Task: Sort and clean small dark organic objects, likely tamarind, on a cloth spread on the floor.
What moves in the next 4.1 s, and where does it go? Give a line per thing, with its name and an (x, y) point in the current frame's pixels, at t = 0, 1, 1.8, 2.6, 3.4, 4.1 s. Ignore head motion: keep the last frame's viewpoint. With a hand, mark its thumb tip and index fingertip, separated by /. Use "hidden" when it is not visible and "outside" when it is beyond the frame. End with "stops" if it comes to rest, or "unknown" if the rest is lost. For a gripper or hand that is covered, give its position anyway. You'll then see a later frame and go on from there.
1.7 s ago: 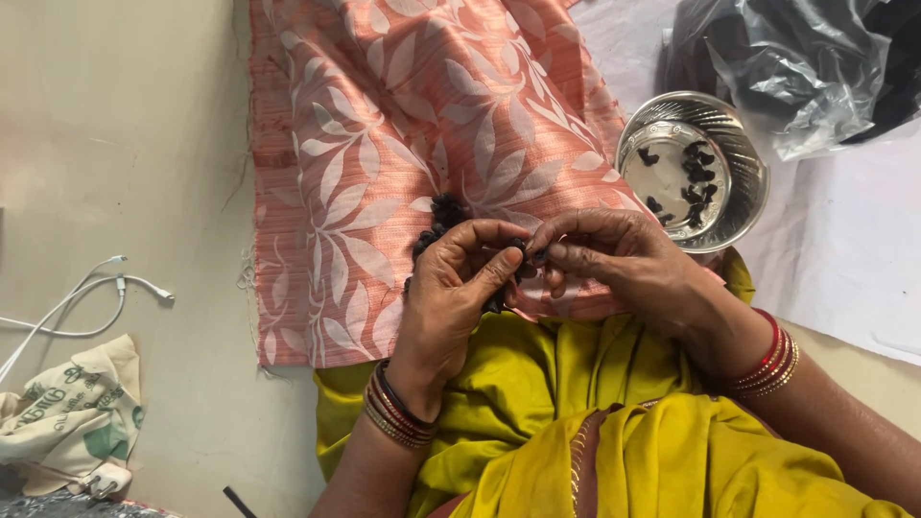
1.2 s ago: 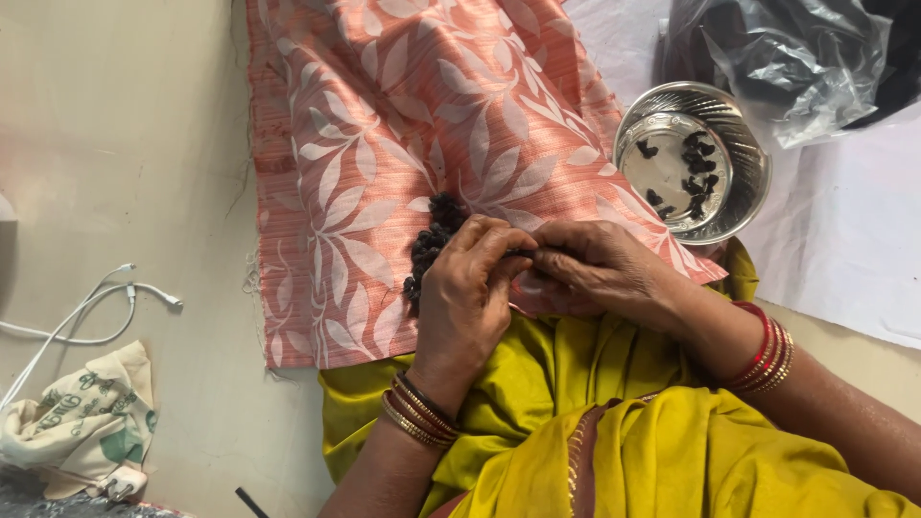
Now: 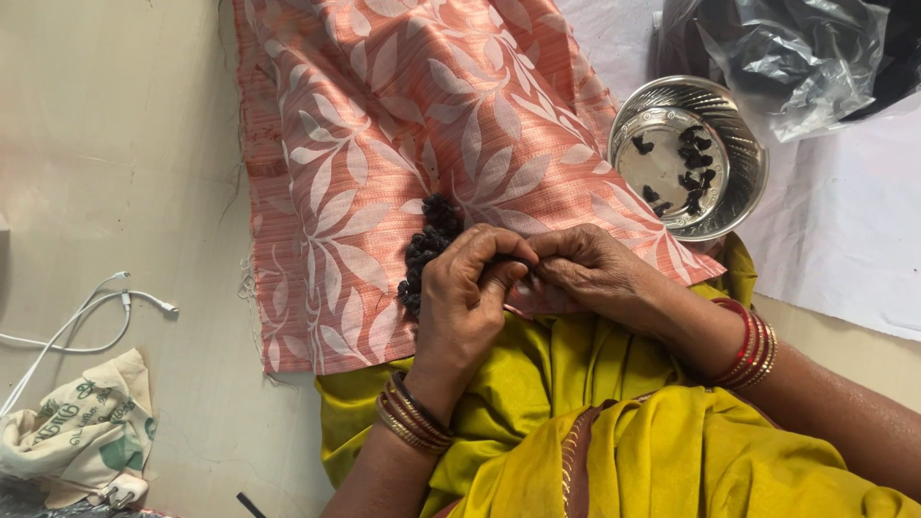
small dark tamarind cluster: (504, 262) (514, 258) (522, 269) hidden (509, 266) (512, 277)
left hand: (515, 265)/(523, 255) (521, 266)/(507, 242) (521, 258)/(509, 249) (514, 290)/(530, 253) (525, 269)/(525, 258) (523, 253)/(513, 231)
right hand: (536, 267)/(508, 275) (533, 275)/(524, 272) (537, 264)/(525, 274) (534, 279)/(508, 289) (556, 265)/(530, 273) (534, 274)/(519, 265)

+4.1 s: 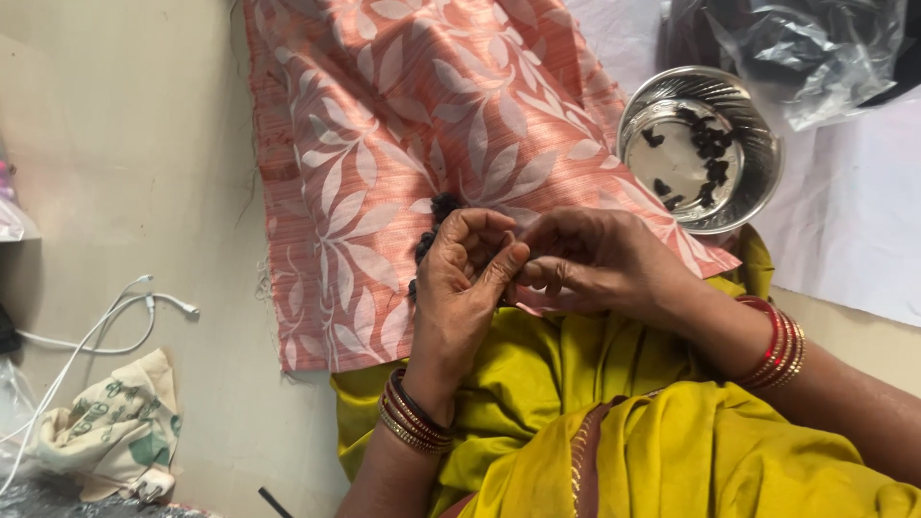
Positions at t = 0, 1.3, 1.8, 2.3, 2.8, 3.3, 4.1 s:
small dark tamarind cluster: (512, 273) (529, 262) (521, 262) (512, 257) (501, 262) (522, 253) (493, 247)
left hand: (523, 248)/(512, 226) (529, 280)/(520, 245) (530, 272)/(523, 246) (530, 264)/(514, 236) (526, 266)/(513, 241) (513, 249)/(518, 240) (517, 252)/(513, 237)
right hand: (534, 269)/(519, 261) (542, 273)/(521, 250) (556, 268)/(522, 263) (647, 171)/(634, 154) (547, 279)/(524, 255) (536, 261)/(521, 240) (539, 266)/(517, 264)

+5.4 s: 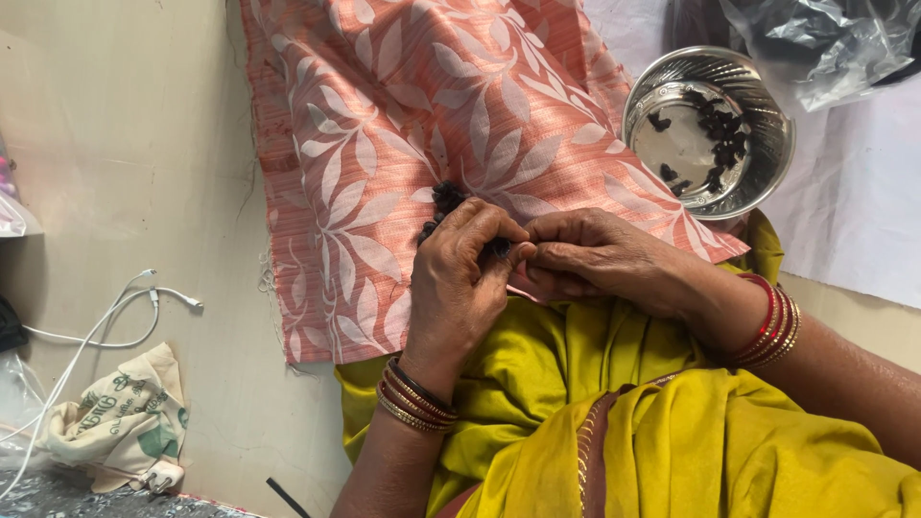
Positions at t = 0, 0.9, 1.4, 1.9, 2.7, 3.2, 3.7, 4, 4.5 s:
small dark tamarind cluster: (498, 248) (478, 239) (517, 232) (516, 239) stops
left hand: (529, 249)/(513, 237) (514, 238)/(514, 233) (511, 240)/(524, 213) (510, 240)/(512, 222) (524, 242)/(516, 223) (513, 248)/(528, 227) (521, 252)/(521, 228) (520, 250)/(520, 222) (526, 250)/(529, 223)
right hand: (530, 250)/(522, 277) (574, 217)/(561, 239) (621, 193)/(600, 169) (548, 237)/(539, 240) (549, 245)/(540, 245) (537, 255)/(525, 267) (545, 251)/(533, 264) (538, 251)/(531, 268) (536, 251)/(512, 265)

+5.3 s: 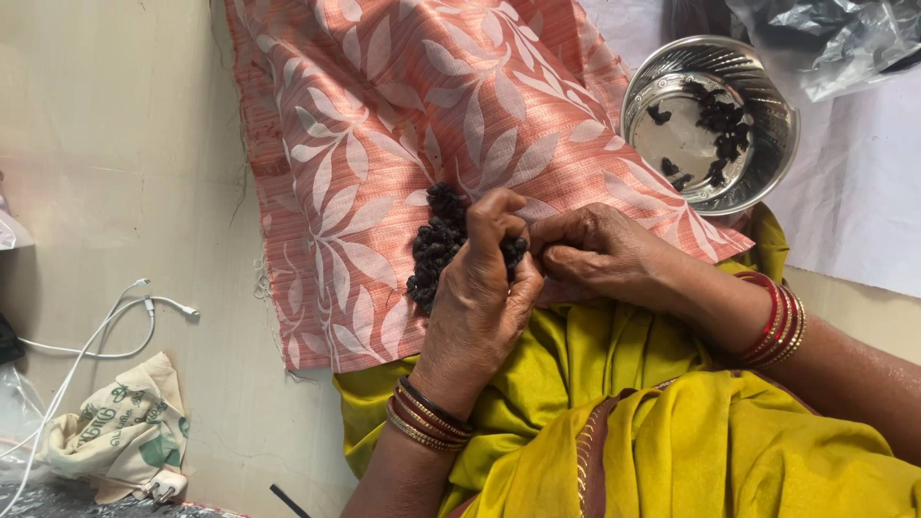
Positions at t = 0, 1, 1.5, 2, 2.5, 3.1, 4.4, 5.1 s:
small dark tamarind cluster: (512, 250) (496, 239) (483, 230) (478, 231) (489, 238) (522, 234) (514, 238) (533, 236)
left hand: (531, 259)/(510, 199) (509, 249)/(501, 183) (499, 245)/(497, 174) (493, 238)/(485, 172) (497, 253)/(490, 177) (516, 259)/(534, 177) (507, 250)/(501, 206) (526, 245)/(498, 189)
right hand: (541, 261)/(511, 266) (533, 246)/(514, 261) (548, 200)/(516, 245) (540, 235)/(523, 240) (537, 249)/(533, 254) (530, 259)/(517, 279) (538, 251)/(530, 265) (692, 134)/(684, 112)

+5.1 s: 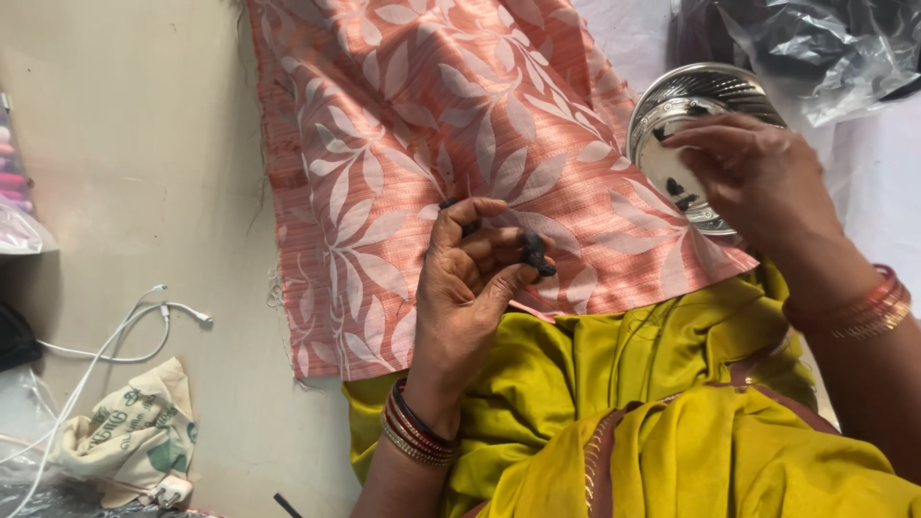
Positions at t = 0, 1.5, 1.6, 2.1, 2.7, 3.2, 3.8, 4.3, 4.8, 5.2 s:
small dark tamarind cluster: (534, 253) (522, 238) (524, 240) (535, 248) (518, 252) (519, 251) (513, 247) (514, 248) (530, 266) (510, 250)
left hand: (527, 262)/(500, 207) (525, 255)/(499, 207) (528, 257)/(502, 205) (533, 269)/(511, 226) (523, 262)/(509, 237) (519, 261)/(501, 225) (517, 262)/(510, 227) (517, 258)/(516, 238) (504, 261)/(519, 250) (521, 259)/(518, 238)
right hand: (691, 157)/(683, 135) (543, 255)/(517, 202) (545, 260)/(515, 214) (547, 265)/(540, 236) (545, 260)/(537, 238) (540, 254)/(530, 234) (545, 266)/(533, 252) (554, 246)/(536, 246) (546, 251)/(531, 249) (553, 252)/(540, 241)

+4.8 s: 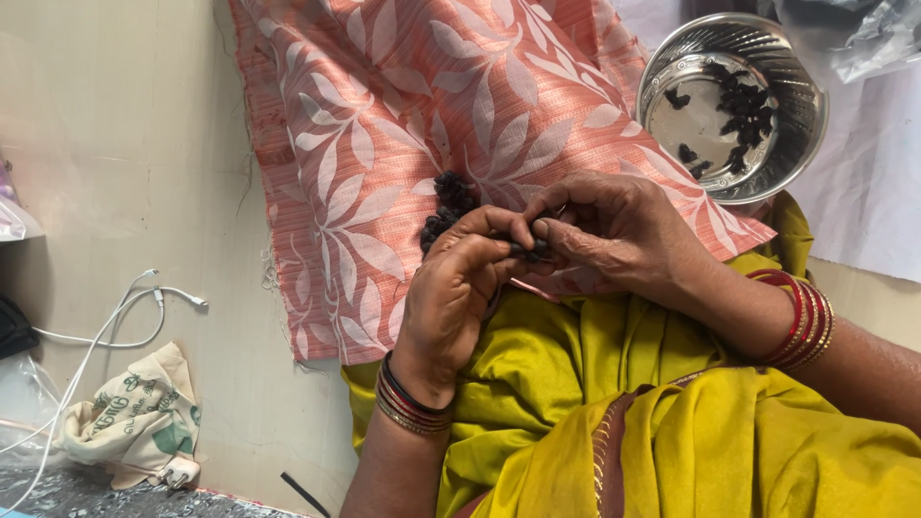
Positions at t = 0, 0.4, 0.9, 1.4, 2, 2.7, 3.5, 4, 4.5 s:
small dark tamarind cluster: (530, 248) (508, 229) (551, 235) (512, 219) (521, 244) (518, 245) (532, 260) (534, 265) (536, 269)
left hand: (501, 243)/(518, 231) (520, 239)/(516, 217) (549, 256)/(550, 204) (514, 236)/(521, 205) (526, 263)/(529, 243) (513, 240)/(511, 230) (535, 267)/(535, 229) (545, 255)/(519, 278) (548, 280)/(535, 287)
right hand: (547, 230)/(531, 227) (554, 231)/(540, 218) (555, 239)/(526, 214) (541, 240)/(529, 260) (551, 257)/(558, 291) (547, 241)/(535, 249) (549, 278)/(549, 260) (554, 282)/(557, 273) (554, 287)/(560, 273)

